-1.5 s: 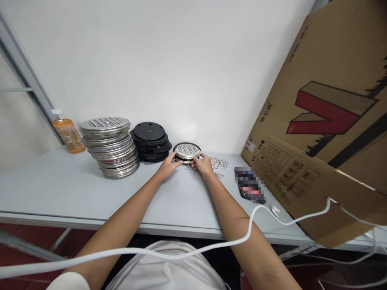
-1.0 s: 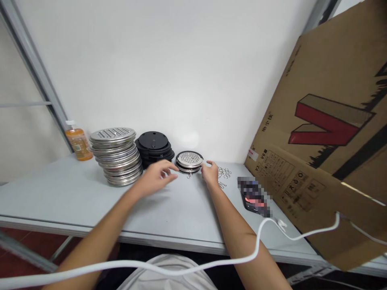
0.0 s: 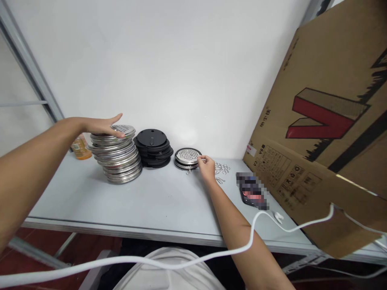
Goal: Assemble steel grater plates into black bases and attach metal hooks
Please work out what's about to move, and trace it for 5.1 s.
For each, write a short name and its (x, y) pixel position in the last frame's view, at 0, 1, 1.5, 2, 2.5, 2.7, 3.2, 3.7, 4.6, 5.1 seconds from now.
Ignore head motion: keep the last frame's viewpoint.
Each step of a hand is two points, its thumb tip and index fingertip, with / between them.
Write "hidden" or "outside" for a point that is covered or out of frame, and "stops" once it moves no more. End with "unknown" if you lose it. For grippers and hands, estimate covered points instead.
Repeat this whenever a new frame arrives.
rimmed perforated steel lid: (115, 131) (127, 117) (184, 182) (182, 182) (177, 184) (179, 183) (180, 178) (182, 176) (191, 164) (145, 184)
left hand: (126, 134)/(118, 116) (135, 125)/(138, 108) (184, 200)/(196, 173) (183, 190)/(186, 168) (171, 200)/(173, 163) (172, 201)/(174, 164) (176, 193)/(166, 156) (177, 195)/(167, 157) (173, 166)/(174, 156) (143, 178)/(139, 173)
right hand: (199, 159)/(198, 160) (197, 158)/(197, 160) (197, 174)/(196, 175) (189, 175)/(189, 169) (179, 206)/(178, 173) (180, 203)/(180, 168) (179, 194)/(179, 172) (182, 189)/(182, 174) (214, 156)/(187, 161) (206, 162)/(206, 166)

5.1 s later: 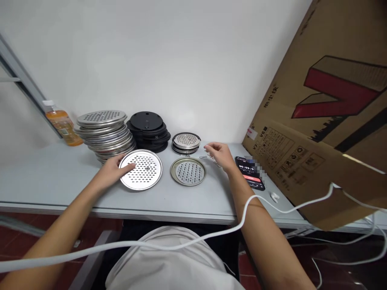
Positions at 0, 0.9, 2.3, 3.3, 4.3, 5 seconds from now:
rimmed perforated steel lid: (141, 169) (147, 173) (144, 178) stops
shallow round metal tray: (188, 172) (188, 172) (181, 169) (181, 171) (180, 174) (180, 174)
thin perforated steel grater disc: (189, 172) (188, 172) (212, 178) stops
left hand: (138, 163)/(135, 158) (164, 172)/(164, 166) (169, 161)/(173, 158) (169, 166)/(169, 166) (165, 153)/(163, 159) (163, 159)/(163, 160)
right hand: (204, 145)/(204, 149) (189, 168)/(191, 171) (215, 170)/(217, 173) (206, 180)/(205, 168) (210, 169)/(211, 169) (215, 176)/(216, 176)

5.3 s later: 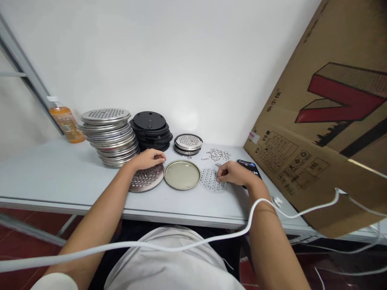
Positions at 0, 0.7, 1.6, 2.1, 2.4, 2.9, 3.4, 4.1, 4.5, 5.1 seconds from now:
thin perforated steel grater disc: (212, 180) (214, 181) (208, 166) (181, 164) (181, 169) (183, 171) (184, 172) stops
left hand: (166, 161)/(165, 162) (167, 162)/(166, 163) (170, 163)/(171, 161) (168, 179)/(176, 160) (168, 179)/(175, 158) (169, 179)/(175, 164) stops
right hand: (219, 181)/(219, 181) (223, 182)/(220, 182) (218, 170)/(217, 174) (194, 163)/(193, 165) (192, 169)/(191, 170) (194, 171)/(192, 173) (194, 171)/(193, 173) (194, 173)/(192, 176) stops

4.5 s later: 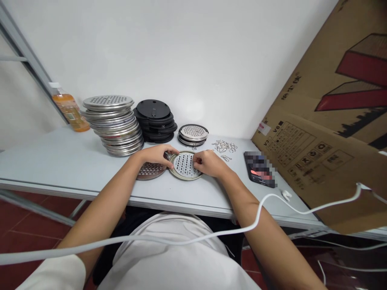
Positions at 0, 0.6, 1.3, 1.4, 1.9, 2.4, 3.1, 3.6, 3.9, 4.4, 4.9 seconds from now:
thin perforated steel grater disc: (187, 165) (187, 165) (187, 165) (187, 165) (194, 151) (196, 157) (188, 164) stops
left hand: (173, 169)/(179, 154) (173, 169)/(179, 154) (173, 169)/(180, 154) (173, 168)/(180, 154) (173, 169)/(180, 154) (173, 169)/(179, 154) (173, 169)/(179, 154) (172, 169)/(179, 154) (172, 169)/(179, 154) (174, 168)/(180, 153) (191, 180)/(199, 157)
right hand: (198, 164)/(196, 167) (197, 164)/(195, 167) (196, 162)/(194, 163) (197, 162)/(194, 163) (205, 151)/(204, 155) (202, 158)/(201, 161) (199, 163)/(197, 166) (196, 164)/(195, 166) stops

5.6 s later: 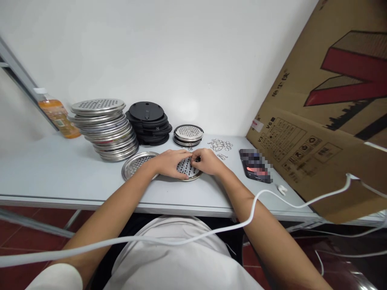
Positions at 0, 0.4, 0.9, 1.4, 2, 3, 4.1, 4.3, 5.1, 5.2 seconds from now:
right hand: (195, 163)/(192, 165) (196, 157)/(194, 158) (200, 176)/(198, 183) (198, 181)/(195, 186) (196, 180)/(194, 185) (197, 180)/(192, 182) (202, 179)/(197, 181) (202, 179)/(197, 181) (200, 181)/(195, 185) (200, 181)/(195, 185)

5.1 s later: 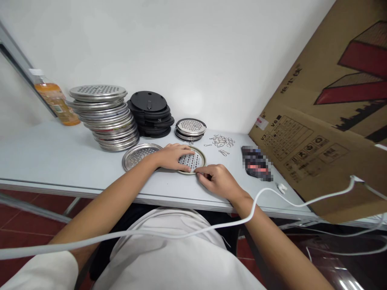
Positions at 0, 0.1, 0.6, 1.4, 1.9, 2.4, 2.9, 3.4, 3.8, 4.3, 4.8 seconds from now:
left hand: (191, 172)/(196, 154) (192, 172)/(196, 154) (192, 172)/(196, 154) (190, 166)/(195, 149) (175, 146)/(178, 144) (173, 155)/(176, 146) (173, 156)/(178, 147) (174, 157)/(172, 152) (175, 157)/(173, 153) stops
right hand: (200, 176)/(195, 179) (200, 175)/(195, 180) (201, 177)/(196, 179) (201, 176)/(195, 176) (202, 176)/(193, 174) (201, 175)/(193, 173) (202, 175)/(193, 174) (201, 176)/(193, 175) (208, 148)/(204, 149) (200, 156)/(205, 158) (199, 158)/(204, 158)

